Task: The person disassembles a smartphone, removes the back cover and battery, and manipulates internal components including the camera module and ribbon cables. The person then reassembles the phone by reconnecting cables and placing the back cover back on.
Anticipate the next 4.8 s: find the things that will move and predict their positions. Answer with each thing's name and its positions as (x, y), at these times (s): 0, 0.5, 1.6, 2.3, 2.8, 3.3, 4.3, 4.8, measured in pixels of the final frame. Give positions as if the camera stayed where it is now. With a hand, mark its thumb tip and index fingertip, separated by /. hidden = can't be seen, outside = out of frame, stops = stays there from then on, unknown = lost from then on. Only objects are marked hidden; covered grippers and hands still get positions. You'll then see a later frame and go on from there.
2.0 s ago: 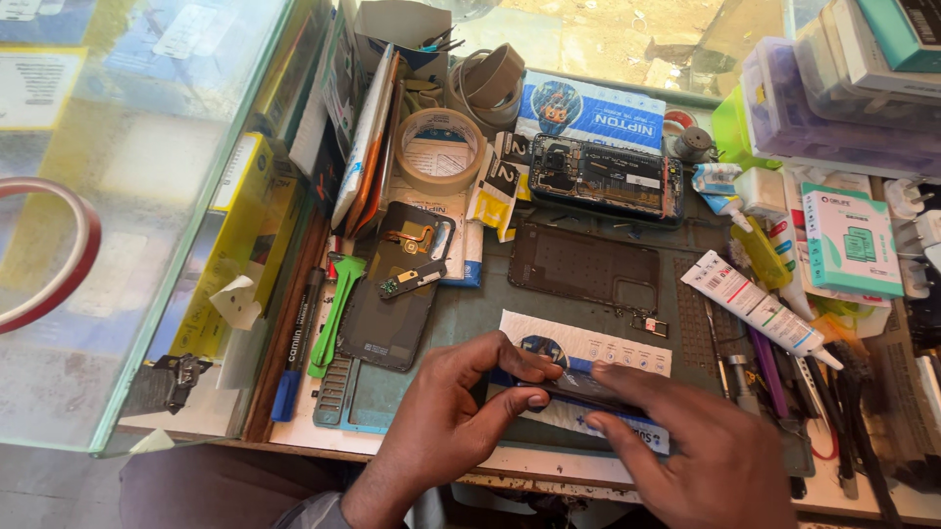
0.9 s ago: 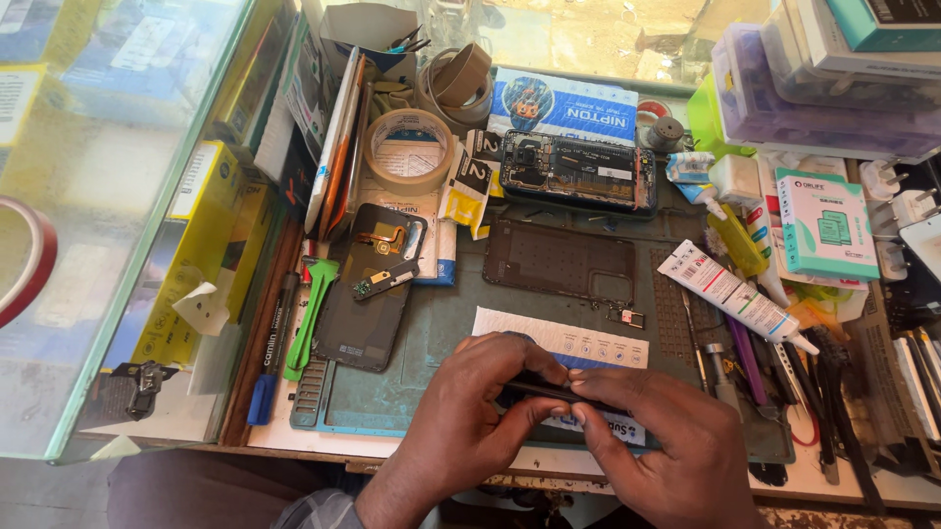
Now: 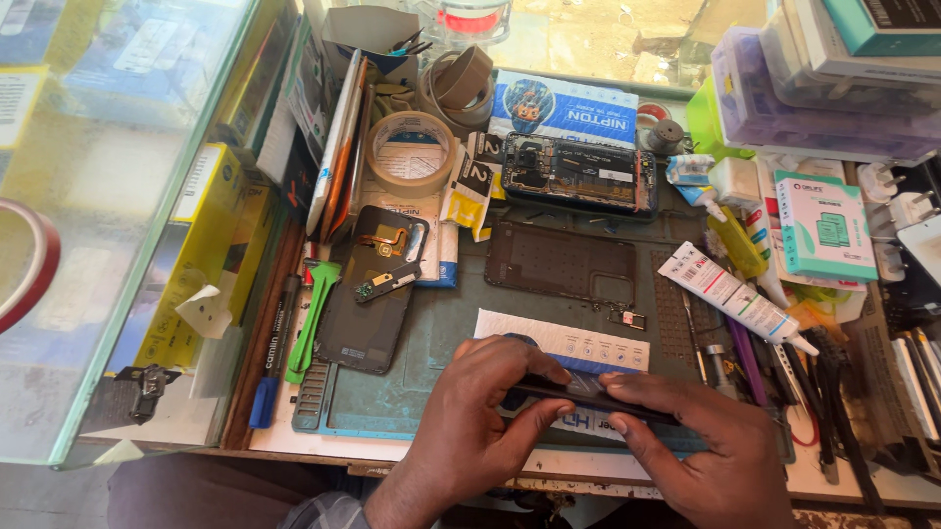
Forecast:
black smartphone with back cover removed: (585, 395) (585, 397) (589, 407) (612, 436) (618, 453) (595, 494) (615, 457) (610, 451)
left hand: (567, 408)/(553, 379) (568, 415)/(547, 391) (538, 423)/(555, 408) (538, 476)/(577, 358) (568, 484)/(614, 455) outside/(567, 511) (515, 477)/(555, 483) (524, 483)/(562, 484)
right hand: (618, 423)/(618, 385) (617, 432)/(615, 389) (644, 435)/(625, 388) (665, 455)/(660, 434) (675, 445)/(675, 350) (655, 476)/(634, 405) (659, 440)/(641, 418) (648, 432)/(631, 403)

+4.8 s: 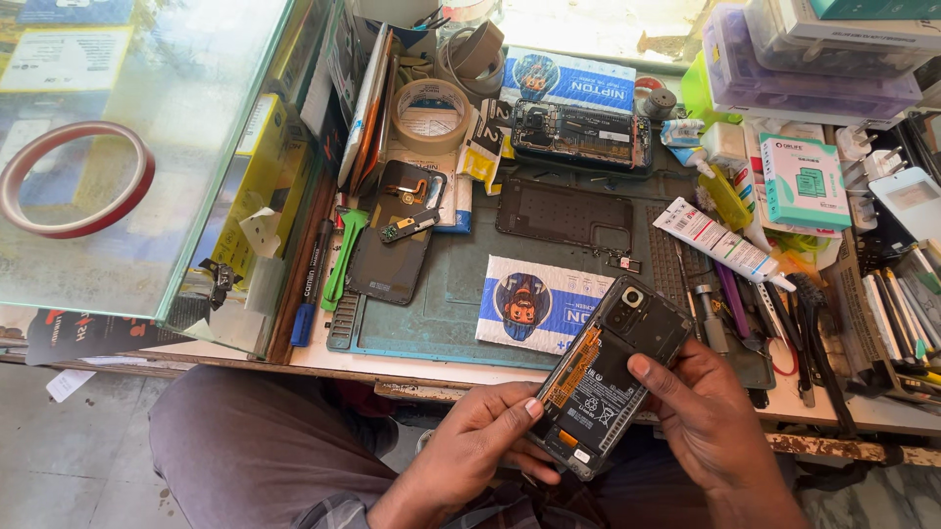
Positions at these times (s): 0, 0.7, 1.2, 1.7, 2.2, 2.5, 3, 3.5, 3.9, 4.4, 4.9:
black smartphone with back cover removed: (609, 378) (614, 321) (561, 314) (562, 300) (560, 306) (566, 308) stops
left hand: (532, 402)/(566, 409) (526, 380)/(524, 338) (509, 370)/(509, 340) (510, 361)/(509, 341) (524, 351)/(474, 267) (520, 355)/(481, 277) (520, 352)/(482, 275) stops
right hand: (643, 359)/(629, 339) (602, 303)/(590, 251) (564, 301)/(528, 250) (597, 311)/(582, 256) (641, 354)/(652, 305) (625, 358)/(648, 303) (627, 242)/(625, 210) (571, 249)/(573, 179) (569, 253)/(562, 190) (756, 217)/(763, 215) (715, 319)/(736, 291)

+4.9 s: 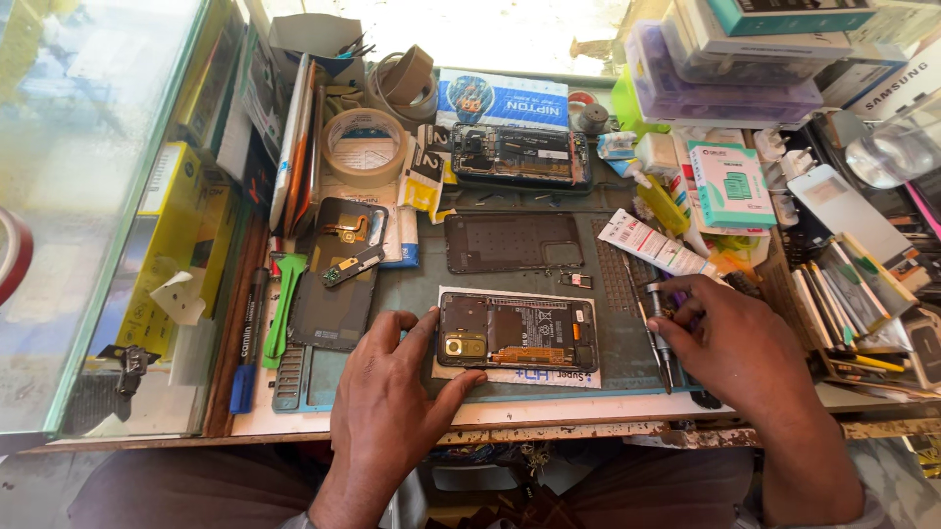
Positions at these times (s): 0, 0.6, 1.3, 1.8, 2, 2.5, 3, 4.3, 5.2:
yellow-green rubber band: hidden hidden hidden (733, 250) (741, 254) (732, 294) (638, 353) (621, 336) (635, 342)
left hand: (476, 376)/(431, 306) (524, 382)/(514, 313) (545, 386)/(537, 334) (540, 388)/(531, 337) (540, 383)/(532, 331) (600, 380)/(586, 316) (569, 390)/(567, 381) (534, 376)/(532, 275) (540, 394)/(532, 294)
right hand: (659, 322)/(674, 291) (772, 359)/(773, 340) (759, 247)/(761, 264) (758, 257)/(774, 252) (769, 253)/(783, 250) (739, 303)/(748, 291) (655, 371)/(664, 366) (591, 367)/(608, 322) (601, 390)/(629, 317)

